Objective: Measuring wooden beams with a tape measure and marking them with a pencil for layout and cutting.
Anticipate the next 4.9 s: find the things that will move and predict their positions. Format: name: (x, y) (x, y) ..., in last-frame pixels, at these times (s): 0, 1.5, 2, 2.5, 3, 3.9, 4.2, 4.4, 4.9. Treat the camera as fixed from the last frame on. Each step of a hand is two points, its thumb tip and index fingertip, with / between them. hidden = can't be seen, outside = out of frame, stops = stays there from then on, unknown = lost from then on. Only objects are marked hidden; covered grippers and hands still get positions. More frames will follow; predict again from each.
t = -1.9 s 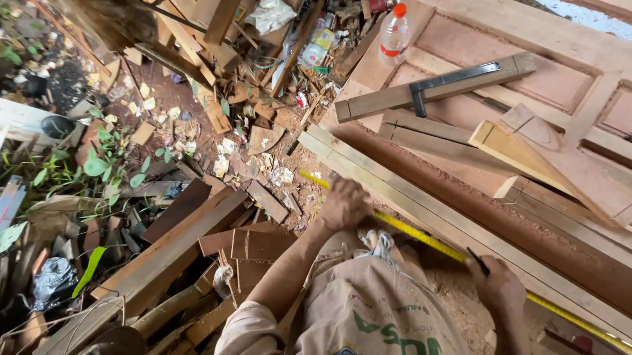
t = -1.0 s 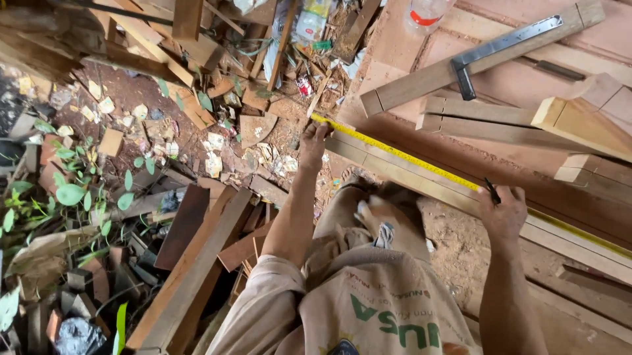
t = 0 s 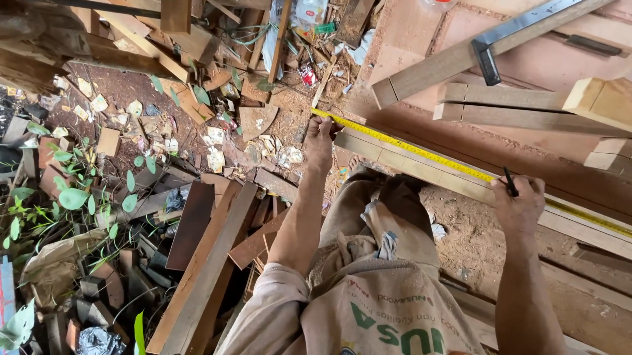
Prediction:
yellow measuring tape: (469, 171) (461, 167) (461, 165) (455, 164) (450, 161) (441, 156) (440, 156) (440, 156) (465, 164)

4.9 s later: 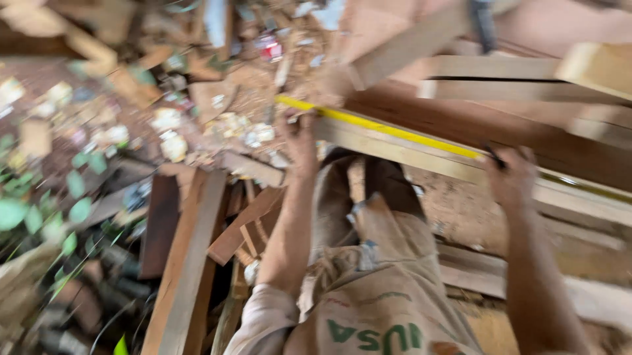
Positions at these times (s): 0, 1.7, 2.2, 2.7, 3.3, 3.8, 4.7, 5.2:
yellow measuring tape: (454, 149) (505, 170) (526, 172) (581, 186) outside (612, 199) (622, 199) (624, 199)
black pencil: (495, 158) outside outside outside outside outside outside outside
right hand: (481, 158)/(491, 156) outside outside outside outside outside outside outside

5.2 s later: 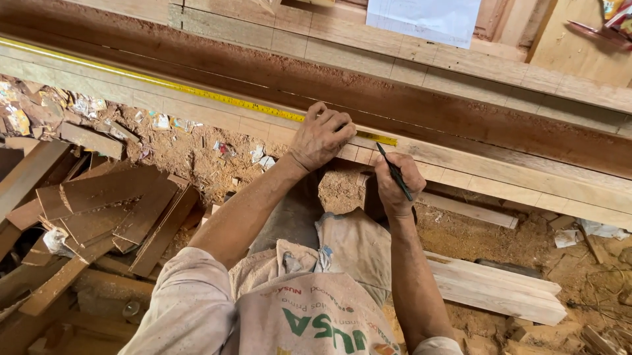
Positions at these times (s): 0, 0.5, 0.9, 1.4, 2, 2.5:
yellow measuring tape: (197, 92) (205, 94) (208, 97) stops

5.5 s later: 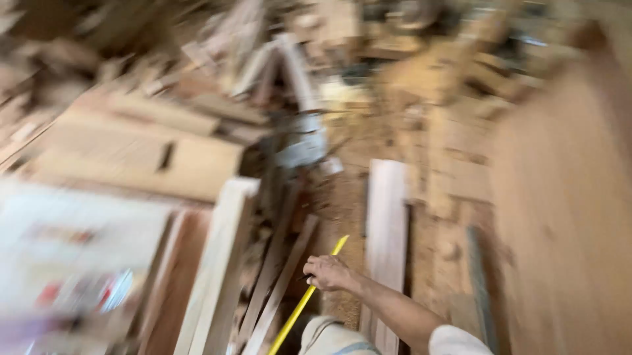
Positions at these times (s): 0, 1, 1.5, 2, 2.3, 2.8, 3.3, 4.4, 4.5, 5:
yellow measuring tape: (298, 310) (191, 353) outside outside outside outside outside outside stops
black pencil: (308, 277) (212, 314) (179, 293) (172, 309) (167, 318) stops
left hand: (211, 353)/(206, 354) outside outside outside outside outside outside outside stops
right hand: (308, 282)/(306, 275) (203, 329)/(212, 312) (173, 301)/(178, 291) (168, 314)/(171, 308) (162, 324)/(168, 317) stops

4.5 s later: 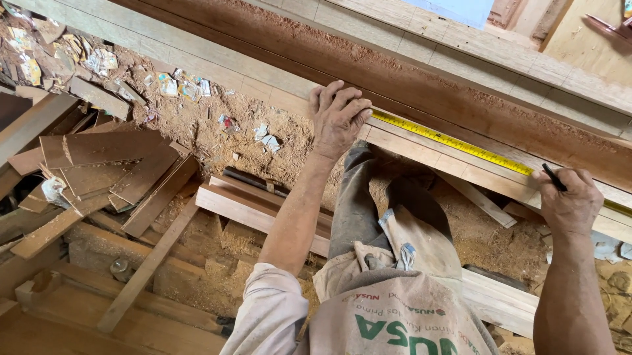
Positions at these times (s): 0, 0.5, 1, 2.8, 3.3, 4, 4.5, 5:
yellow measuring tape: (497, 160) (498, 159) (513, 167) (594, 205) (598, 202) outside outside outside
black pencil: (554, 177) (553, 178) (561, 183) outside outside outside outside outside
left hand: (373, 109)/(369, 104) (374, 108)/(370, 104) (382, 111)/(377, 106) (389, 122)/(382, 119) outside outside outside outside
right hand: (535, 170)/(548, 180) (535, 170)/(548, 179) (541, 177)/(551, 178) outside outside outside outside outside

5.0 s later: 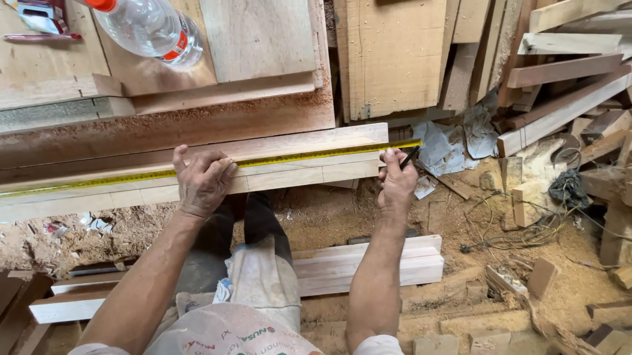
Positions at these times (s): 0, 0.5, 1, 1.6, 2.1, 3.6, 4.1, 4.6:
yellow measuring tape: (172, 174) (173, 174) (173, 175) (172, 176) (169, 177) (80, 181) (15, 197) (36, 190)
black pencil: (407, 159) (405, 158) (405, 156) (405, 156) (285, 167) hidden hidden hidden
left hand: (235, 162)/(230, 163) (235, 164)/(230, 163) (235, 163)/(229, 163) (235, 163)/(229, 164) (236, 165)/(228, 165) outside outside outside
right hand: (389, 150)/(390, 156) (388, 147)/(387, 155) (387, 147)/(386, 155) (388, 148)/(387, 155) (284, 168)/(285, 149) unknown

